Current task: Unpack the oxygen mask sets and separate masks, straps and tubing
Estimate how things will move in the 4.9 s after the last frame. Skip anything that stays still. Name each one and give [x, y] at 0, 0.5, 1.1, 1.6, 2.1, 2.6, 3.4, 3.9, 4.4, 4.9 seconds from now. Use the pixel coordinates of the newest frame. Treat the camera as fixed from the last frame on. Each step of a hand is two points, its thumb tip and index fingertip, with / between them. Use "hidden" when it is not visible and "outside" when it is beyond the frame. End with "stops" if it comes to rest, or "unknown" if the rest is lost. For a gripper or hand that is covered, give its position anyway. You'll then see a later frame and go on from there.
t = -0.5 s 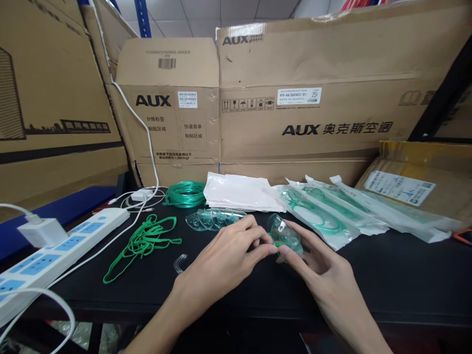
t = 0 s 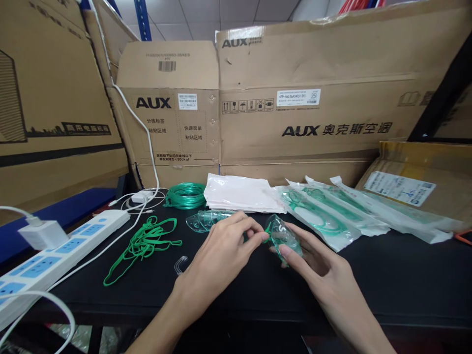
clear green oxygen mask: [283, 238] [281, 239] [294, 238] [298, 234] [307, 230] [290, 238] [276, 248] [274, 251] [281, 260] [285, 256]
green elastic strap: [268, 239] [265, 238] [259, 241] [261, 251] [219, 225] [144, 238] [152, 236] [152, 236] hidden hidden
metal nose clip: [280, 229] [280, 231] [291, 230] [298, 224] [306, 219] [282, 225] [261, 245] [260, 248] [270, 251] [277, 245]
left hand: [267, 233]/[267, 239] [270, 238]/[264, 246] [258, 237]/[259, 244] [267, 246]/[264, 258] [219, 186]/[216, 195] [158, 219]/[147, 228] [265, 237]/[266, 248] [261, 245]/[267, 247] [274, 254]/[271, 250] [276, 243]/[267, 240]
right hand: [282, 244]/[280, 223] [282, 250]/[278, 225] [289, 243]/[289, 222] [297, 237]/[300, 219] [303, 233]/[307, 217] [286, 240]/[282, 223] [272, 261]/[268, 235] [276, 261]/[264, 235] [280, 253]/[264, 237] [280, 247]/[268, 229]

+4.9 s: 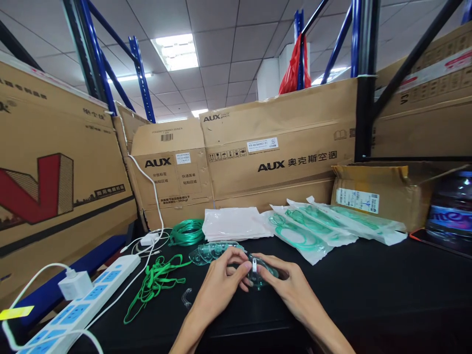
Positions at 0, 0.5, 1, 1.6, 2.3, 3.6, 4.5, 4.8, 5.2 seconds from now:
clear green oxygen mask: [260, 272] [257, 271] [261, 274] [259, 283] [253, 288] [265, 256] [234, 254] [239, 251] [240, 251]
metal nose clip: [254, 265] [254, 260] [258, 261] [247, 273] [239, 283] [187, 296] stops
left hand: [251, 262]/[249, 262] [253, 265]/[257, 269] [257, 267]/[258, 271] [252, 286]/[255, 265] [244, 291]/[245, 274] [194, 298]/[200, 283] [224, 250]/[227, 243] stops
right hand: [255, 265]/[249, 253] [255, 261]/[248, 254] [259, 261]/[250, 258] [252, 274]/[253, 268] [250, 294]/[245, 283] [265, 257]/[265, 247] [232, 255]/[227, 245] [237, 253]/[233, 235] [322, 212]/[325, 205]

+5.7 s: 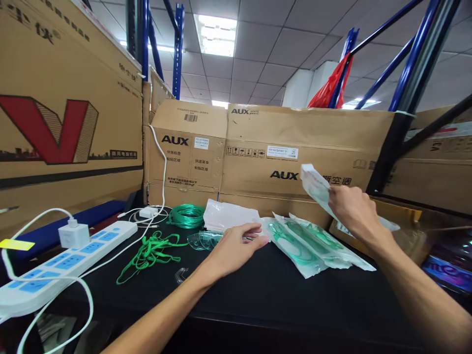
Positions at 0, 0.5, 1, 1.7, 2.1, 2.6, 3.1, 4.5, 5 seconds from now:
white and clear packaging pouch: [336, 200] [245, 203] [237, 205] [244, 205] [242, 214] [235, 210] [232, 218] [238, 220] [238, 220]
clear green oxygen mask: hidden hidden [259, 225] [261, 227] [263, 229] [256, 223] [337, 188] [240, 262] hidden
green elastic strap: hidden hidden hidden hidden hidden hidden [336, 201] [248, 271] hidden
coil of green tubing: [330, 197] [241, 201] [240, 204] [247, 209] [247, 217] [251, 216] [346, 212] [262, 284] [263, 290]
left hand: [268, 238]/[264, 225] [237, 198]/[236, 201] [232, 200]/[230, 199] [240, 202]/[237, 200] [224, 196]/[223, 203] [212, 193]/[213, 194] [216, 203]/[202, 193] [237, 229]/[238, 233] outside/[371, 326]
right hand: [323, 201]/[327, 197] [249, 214]/[244, 209] [259, 214]/[258, 212] [259, 213]/[254, 213] [258, 215]/[254, 214] [263, 213]/[259, 212] [345, 222]/[360, 223] [272, 270]/[275, 286] unknown

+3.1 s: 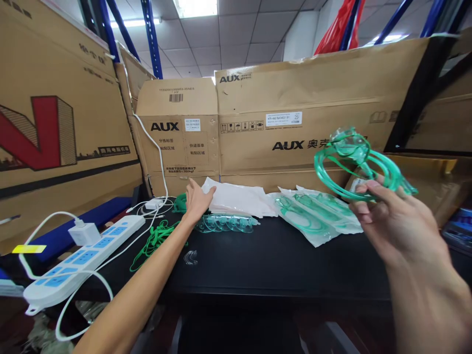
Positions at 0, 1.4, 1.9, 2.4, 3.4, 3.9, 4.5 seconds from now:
clear green oxygen mask: [348, 146] [244, 239] hidden hidden [245, 253] [250, 248] [235, 250]
green elastic strap: [347, 160] [255, 247] hidden hidden [248, 258] [259, 257] [239, 260]
coil of green tubing: [359, 172] [269, 258] [270, 264] [272, 269] [265, 273] stops
left hand: [216, 186]/[201, 178] [237, 209]/[240, 212] [452, 318]/[389, 289] [279, 222]/[278, 222] [256, 241]/[248, 256] [253, 244]/[247, 252] [240, 232]/[237, 243]
right hand: [359, 183]/[377, 182] [277, 244]/[283, 259] unknown

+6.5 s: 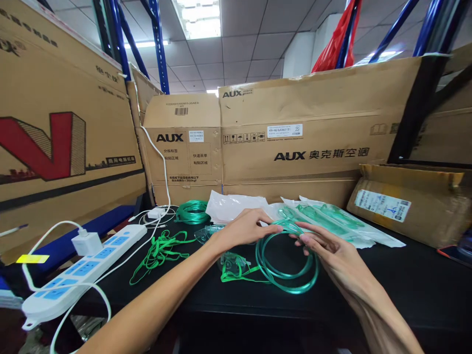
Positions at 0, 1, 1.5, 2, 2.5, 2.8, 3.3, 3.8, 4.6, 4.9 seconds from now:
clear green oxygen mask: [234, 264] [234, 264] [234, 264] [231, 261] [234, 258] [241, 246] [246, 239] [252, 252] [267, 245] [270, 246]
green elastic strap: [243, 276] [243, 276] [243, 276] [231, 273] [234, 272] [241, 264] [240, 247] [234, 253] [239, 240] [241, 242]
coil of green tubing: [288, 259] [184, 198] [192, 207] [195, 207] [196, 207] [198, 211] [193, 210] stops
left hand: [286, 228]/[276, 238] [178, 187]/[176, 186] [186, 200]/[181, 200] [202, 211]/[201, 209] [201, 210]/[199, 207] [209, 206]/[210, 202] [250, 237]/[250, 236] [245, 242]/[245, 245] [247, 252]/[247, 258] [258, 258]/[257, 248]
right hand: [300, 233]/[295, 224] [302, 235]/[299, 235] [268, 245]/[264, 250] [234, 261]/[231, 253] [238, 260]/[234, 250] [244, 250]/[240, 234] [254, 243]/[250, 228] [258, 253]/[256, 246] [266, 249]/[267, 242] [268, 251]/[270, 245]

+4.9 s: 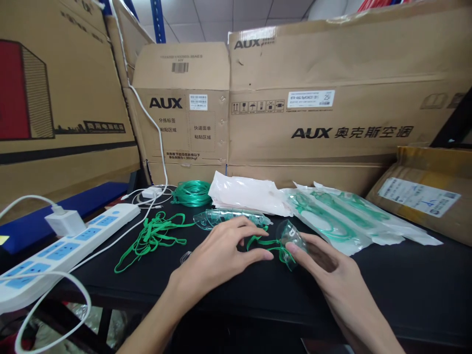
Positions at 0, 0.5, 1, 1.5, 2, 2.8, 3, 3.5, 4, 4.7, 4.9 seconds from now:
clear green oxygen mask: [291, 241] [298, 243] [296, 242] [285, 251] [296, 246] [312, 238] [310, 240] [306, 242] [286, 242] [269, 249] [267, 253]
green elastic strap: [268, 245] [271, 239] [268, 240] [273, 256] [272, 241] [189, 220] [152, 218] [167, 228] [151, 234] stops
left hand: [273, 255]/[271, 241] [262, 234]/[265, 236] [261, 238]/[262, 244] [272, 246]/[272, 248] [265, 240]/[269, 238] [191, 170]/[186, 175] [162, 179]/[158, 183] [178, 230]/[181, 223] [272, 233]/[271, 243] [263, 245]/[277, 248] [261, 246]/[278, 250]
right hand: [286, 247]/[287, 238] [295, 245]/[293, 234] [297, 244]/[296, 233] [284, 257]/[283, 239] [292, 249]/[293, 237] [309, 238]/[310, 232] [305, 239]/[307, 233] [299, 241]/[298, 232] [282, 250]/[279, 233] [270, 248]/[262, 236] [271, 246]/[261, 238]

